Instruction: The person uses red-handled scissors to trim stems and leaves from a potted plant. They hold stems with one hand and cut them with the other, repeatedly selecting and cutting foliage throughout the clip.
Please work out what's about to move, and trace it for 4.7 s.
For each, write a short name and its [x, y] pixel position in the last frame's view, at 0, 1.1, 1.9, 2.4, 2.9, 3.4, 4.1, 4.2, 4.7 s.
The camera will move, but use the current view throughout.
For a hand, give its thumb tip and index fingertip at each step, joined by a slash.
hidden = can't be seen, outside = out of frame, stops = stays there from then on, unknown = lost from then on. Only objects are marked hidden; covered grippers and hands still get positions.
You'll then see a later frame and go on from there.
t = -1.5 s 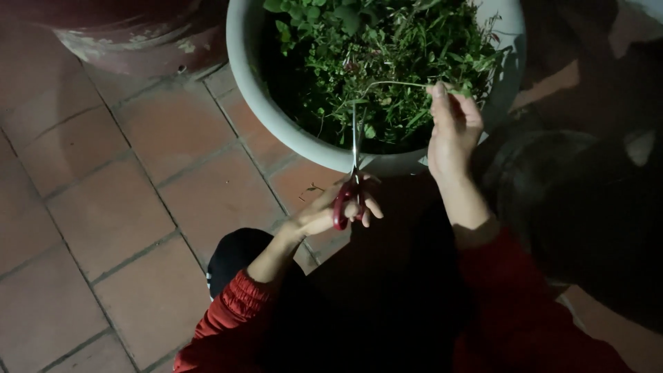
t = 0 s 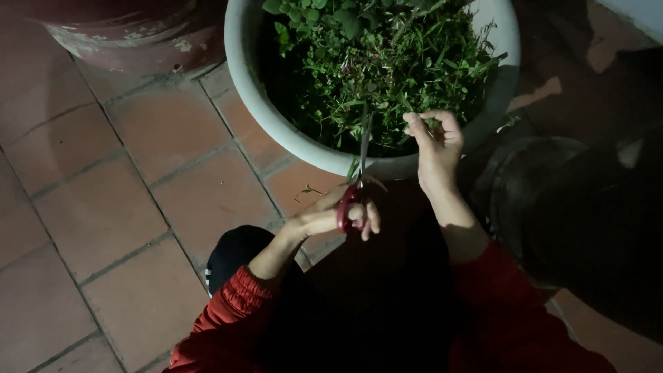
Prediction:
red-handled scissors: [359, 181] [346, 166] [342, 173] [337, 173] [345, 172] [361, 185] [371, 185] [370, 185] [345, 167]
short green stem: hidden hidden hidden hidden [417, 72] [394, 123] [396, 130] [393, 133] hidden
left hand: [360, 212]/[375, 225] [364, 185]/[372, 175] [361, 188]/[368, 185] [358, 193]/[365, 182] [356, 201]/[369, 181] [369, 214]/[385, 192] [370, 217]/[396, 200] [372, 215]/[395, 201] [358, 178]/[365, 182]
right hand: [406, 118]/[419, 117] [448, 75]/[448, 62] [424, 89]/[427, 97] [418, 88]/[421, 98] [422, 78]/[420, 77] [389, 124]/[392, 120] [394, 131]/[403, 125] [389, 136]/[398, 133] [430, 70]/[427, 78]

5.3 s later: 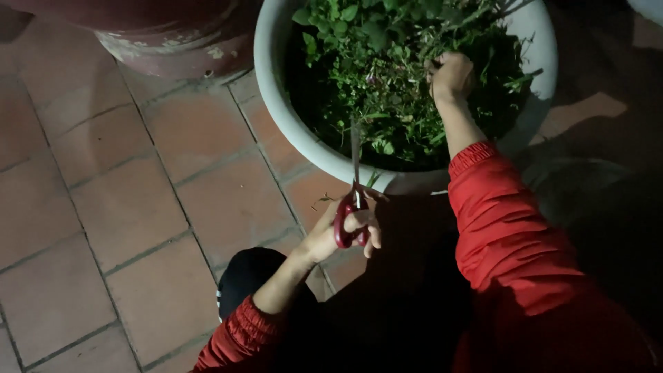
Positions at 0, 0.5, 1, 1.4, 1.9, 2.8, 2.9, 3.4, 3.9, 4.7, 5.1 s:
red-handled scissors: [356, 189] [364, 195] [353, 199] [361, 193] [360, 193] [362, 189] [362, 190] [363, 193] [370, 195] [386, 199] [385, 198]
stem with a small oval leaf: hidden hidden hidden hidden hidden hidden hidden [446, 93] [459, 85] [445, 146] [458, 145]
left hand: [374, 212]/[378, 246] [381, 219]/[398, 214] [369, 229]/[385, 215] [373, 231]/[391, 211] [370, 227]/[388, 230] [369, 224]/[389, 205] [371, 224]/[391, 204] [372, 229]/[391, 211] [383, 231]/[398, 210] [390, 239]/[415, 220] [391, 223]/[411, 218]
right hand: [445, 60]/[435, 69] [437, 65]/[438, 69] [451, 42]/[452, 44] [466, 93]/[464, 86] [433, 95]/[431, 92] [429, 98]/[433, 96] [437, 99]/[439, 112] [451, 94]/[437, 98] [461, 88]/[455, 79] [447, 143]/[456, 138] [458, 139]/[468, 135]

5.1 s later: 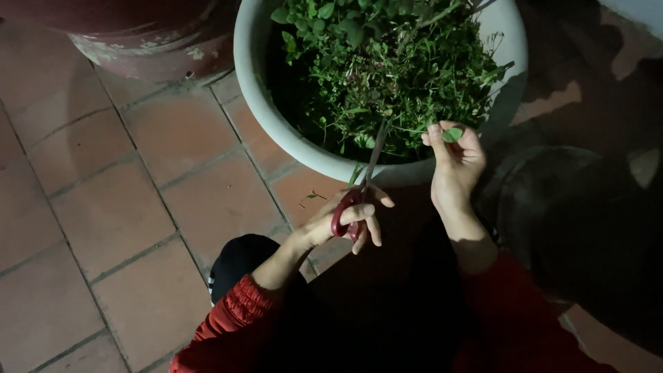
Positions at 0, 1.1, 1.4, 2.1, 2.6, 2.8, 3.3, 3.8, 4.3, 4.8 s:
red-handled scissors: [365, 186] [365, 199] [364, 200] [330, 177] [343, 190] [332, 180] [334, 175] [345, 174] [354, 175] [350, 181]
stem with a small oval leaf: [433, 133] [408, 144] [407, 149] hidden hidden hidden hidden hidden hidden hidden
left hand: [371, 209]/[390, 204] [366, 238]/[381, 254] [366, 229]/[381, 222] [342, 204]/[355, 188] [357, 223]/[366, 205] [350, 208]/[357, 194] [349, 206]/[357, 188] [361, 205]/[368, 189] [368, 206]/[377, 189] [353, 182]/[373, 196]
right hand: [433, 127]/[442, 123] [396, 143]/[406, 138] [390, 147]/[400, 140] [365, 141]/[367, 128] [396, 108]/[396, 104] [374, 130]/[379, 122] [395, 126]/[386, 120] [395, 132]/[386, 119] [388, 138]/[381, 132] [516, 81]/[510, 62]

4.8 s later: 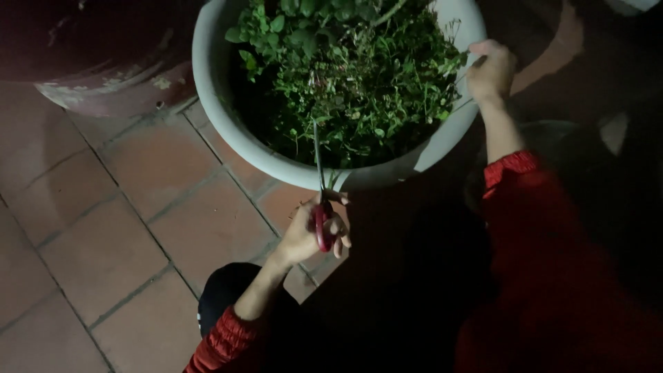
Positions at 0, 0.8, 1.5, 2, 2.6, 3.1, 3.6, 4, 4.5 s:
red-handled scissors: [321, 195] [323, 198] [318, 197] [308, 197] [328, 199] [336, 200] [337, 201] [336, 207] [333, 209]
stem with a broad light-green leaf: hidden hidden hidden [434, 49] [382, 132] [403, 123] [403, 128] [382, 142] [373, 140]
left hand: [325, 195]/[347, 206] [344, 218]/[351, 211] [340, 219]/[344, 209] [313, 233]/[340, 215] [340, 231]/[358, 209] [347, 232]/[364, 211] [351, 227]/[364, 211] [344, 236]/[368, 218] [340, 242]/[360, 259]
right hand: [479, 67]/[470, 49] [447, 78]/[451, 73] [444, 76]/[445, 66] [444, 51]/[440, 57] [388, 128]/[395, 131] [412, 125]/[419, 129] [410, 131]/[416, 130] [376, 145]/[384, 146] [366, 143]/[374, 140]

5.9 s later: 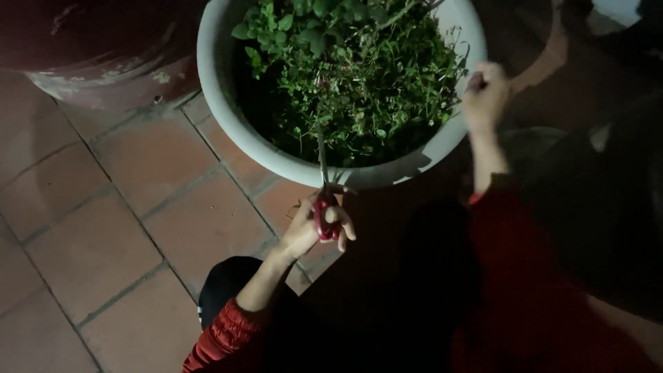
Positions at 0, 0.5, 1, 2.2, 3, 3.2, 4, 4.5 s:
red-handled scissors: [325, 189] [337, 187] [336, 189] [338, 190] [342, 192] [339, 194] [339, 197] [314, 172]
stem with a small folded leaf: hidden [444, 73] [454, 71] [392, 133] [385, 137] [391, 133] [367, 149] hidden
left hand: [341, 205]/[355, 197] [347, 213]/[365, 200] [349, 215]/[362, 202] [352, 213]/[365, 205] [360, 210]/[371, 214] [355, 220]/[369, 234] [350, 225]/[363, 213] [334, 188]/[323, 183]
right hand: [481, 76]/[477, 67] [446, 77]/[451, 79] [449, 79]/[457, 60] [409, 130]/[423, 115] [384, 137]/[394, 125] [387, 131]/[397, 125] [362, 150]/[369, 145] [328, 168]/[336, 181]

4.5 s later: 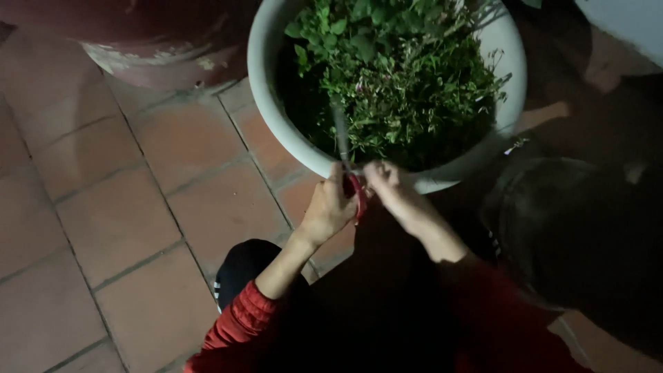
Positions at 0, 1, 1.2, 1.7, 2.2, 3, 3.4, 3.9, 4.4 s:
red-handled scissors: [348, 171] [358, 42] [336, 82] [355, 18] [352, 145] [365, 177] [362, 180] [364, 185] [366, 192]
left hand: [366, 189]/[356, 183] [417, 206]/[416, 205] [442, 208]/[453, 186] [401, 252]/[399, 238] [347, 174]/[339, 148] [380, 198]/[382, 188] [382, 197]/[383, 191] [375, 203]/[383, 188] [383, 218]/[379, 207]
right hand: [362, 170]/[366, 184] [355, 51]/[352, 63] [342, 84]/[345, 72] [341, 11]/[322, 11] [339, 149]/[324, 160] [489, 104]/[494, 99] [494, 114]/[494, 107] [511, 75]/[506, 72] [403, 147]/[404, 143]

